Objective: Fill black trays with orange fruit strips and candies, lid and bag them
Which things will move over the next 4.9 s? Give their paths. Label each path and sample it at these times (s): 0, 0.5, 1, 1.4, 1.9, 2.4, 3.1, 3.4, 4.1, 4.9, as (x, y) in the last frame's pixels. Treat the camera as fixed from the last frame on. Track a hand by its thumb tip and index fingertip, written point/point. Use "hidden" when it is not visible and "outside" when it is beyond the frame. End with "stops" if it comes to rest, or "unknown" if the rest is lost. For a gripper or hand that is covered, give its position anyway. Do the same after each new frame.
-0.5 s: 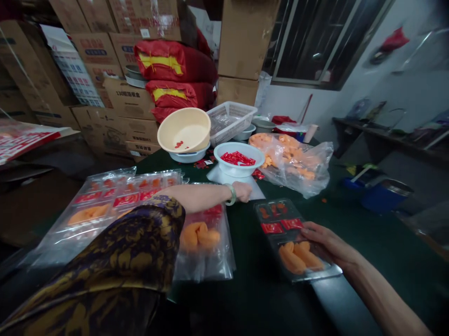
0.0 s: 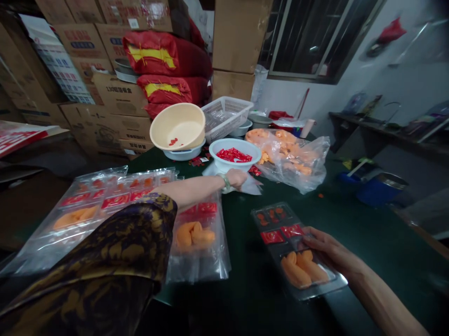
lidded black tray of fruit strips and candies: (293, 249) (296, 255) outside outside outside outside outside outside (292, 292) (284, 235)
clear plastic bag: (246, 184) (264, 203) (290, 230) (312, 259) (344, 265) (344, 278) (304, 260) (291, 252) (296, 253) (285, 236)
right hand: (302, 238)/(301, 237) (309, 246)/(303, 243) outside/(345, 328) outside outside outside outside/(343, 331) outside/(334, 316) outside/(336, 314) (294, 278)/(290, 273)

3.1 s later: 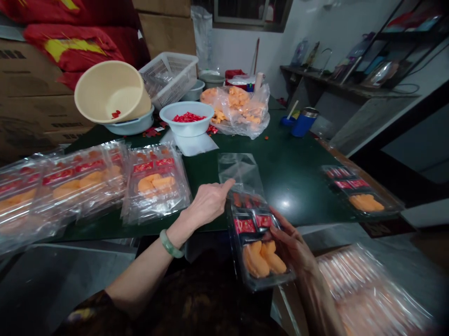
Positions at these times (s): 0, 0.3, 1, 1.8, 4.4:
lidded black tray of fruit strips and candies: (257, 239) (253, 233) (245, 205) (237, 172) (278, 155)
clear plastic bag: (240, 175) (234, 174) (239, 175) (231, 167) hidden
left hand: (224, 193)/(233, 183) (220, 195)/(228, 194) (223, 201)/(230, 198) (229, 203)/(233, 199) (209, 136)/(200, 142)
right hand: (272, 227)/(269, 208) (264, 221)/(264, 203) (257, 217)/(264, 200) (241, 192)/(240, 191) unknown

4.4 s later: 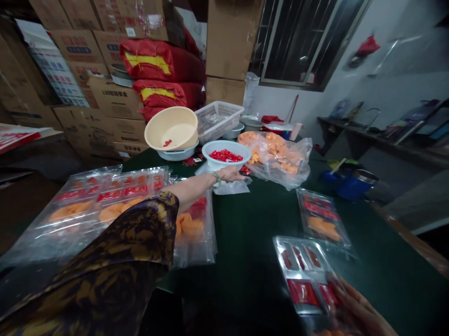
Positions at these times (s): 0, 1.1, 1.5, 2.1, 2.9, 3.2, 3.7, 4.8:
lidded black tray of fruit strips and candies: hidden outside outside outside (279, 276) (275, 272) (271, 265) (266, 260)
clear plastic bag: (232, 184) (286, 253) (295, 260) (292, 261) (270, 239) (270, 236) (273, 239) (260, 238)
left hand: (246, 180)/(235, 184) (294, 310)/(294, 311) (277, 284)/(267, 283) (265, 295)/(266, 305) (251, 282)/(273, 291) (249, 274)/(258, 287) (238, 266)/(242, 273) (242, 267)/(244, 261)

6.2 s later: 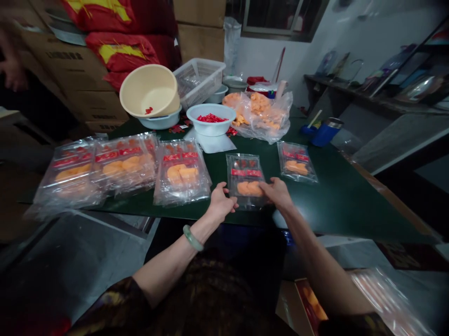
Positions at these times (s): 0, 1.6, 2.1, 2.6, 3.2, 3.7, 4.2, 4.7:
lidded black tray of fruit strips and candies: (247, 180) hidden hidden (274, 161) (274, 161) hidden hidden hidden
stack of bagged fruit strip trays: (181, 172) (181, 172) (181, 172) (184, 170) (215, 177) (282, 157) (292, 175) (300, 167)
left hand: (233, 198)/(225, 182) (180, 166)/(175, 166) (148, 185)/(148, 189) (173, 175)/(178, 184) (206, 164)/(207, 169) unknown

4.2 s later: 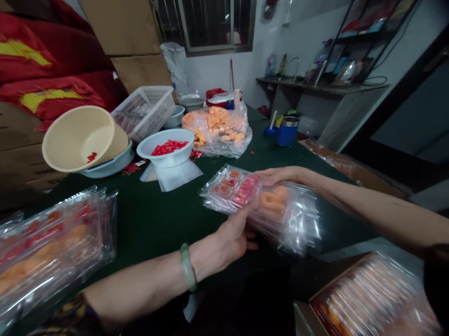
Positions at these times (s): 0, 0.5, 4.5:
left hand: (255, 197)/(257, 210) (259, 179)/(272, 156) outside
right hand: (262, 188)/(249, 182) (297, 252)/(280, 234) outside

